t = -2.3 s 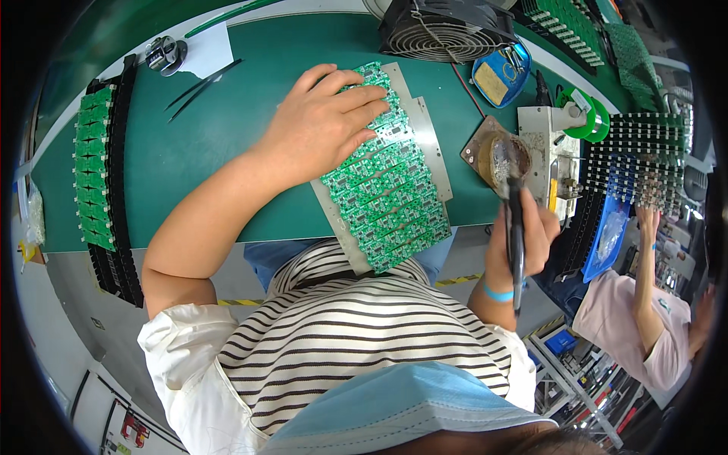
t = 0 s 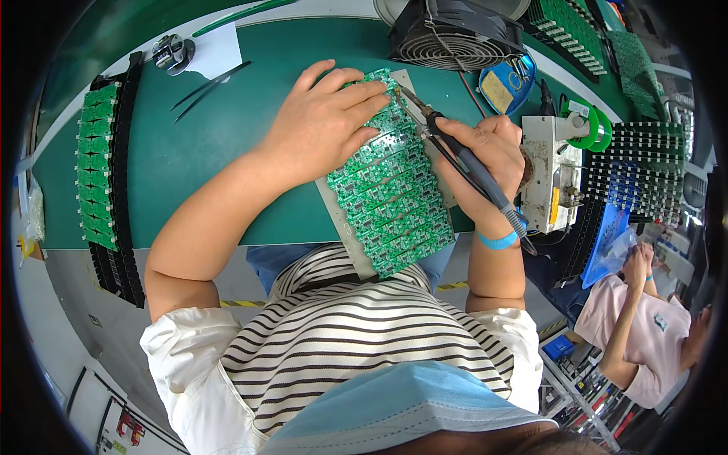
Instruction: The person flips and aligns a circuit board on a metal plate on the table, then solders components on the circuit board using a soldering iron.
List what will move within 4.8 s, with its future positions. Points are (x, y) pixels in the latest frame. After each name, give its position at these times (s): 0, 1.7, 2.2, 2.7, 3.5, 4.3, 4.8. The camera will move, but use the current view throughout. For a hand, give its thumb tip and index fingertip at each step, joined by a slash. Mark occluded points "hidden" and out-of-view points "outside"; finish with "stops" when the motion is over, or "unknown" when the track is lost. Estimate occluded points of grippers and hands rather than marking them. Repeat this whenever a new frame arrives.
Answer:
soldering iron: (469, 163) (466, 160) (467, 158) (466, 159) (525, 239) (459, 159) (461, 162)
right hand: (443, 153)/(439, 123) (440, 153)/(440, 120) (441, 153)/(439, 121) (441, 155)/(438, 122) (507, 217)/(526, 200) (436, 154)/(437, 123) (437, 156)/(438, 126)

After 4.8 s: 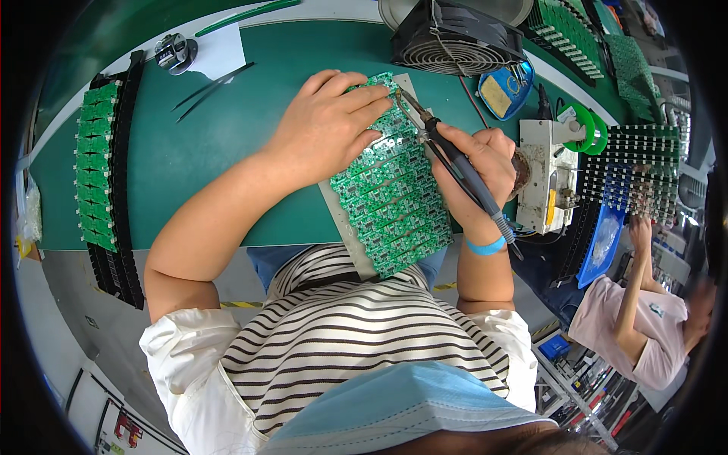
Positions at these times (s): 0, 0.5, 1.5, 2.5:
soldering iron: (461, 165) (461, 166) (506, 240) (454, 300)
green circuit board panel: (386, 182) (386, 182) (386, 182) (375, 171)
right hand: (437, 159)/(438, 130) (437, 162)/(438, 130) (493, 229)/(511, 214) (439, 301)/(448, 284)

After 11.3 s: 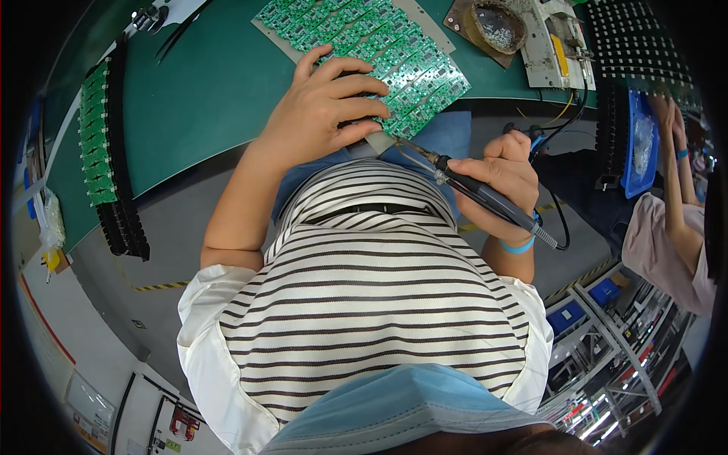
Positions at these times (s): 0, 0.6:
soldering iron: (478, 190) (525, 99)
right hand: (454, 197)/(448, 164) (503, 86)/(516, 66)

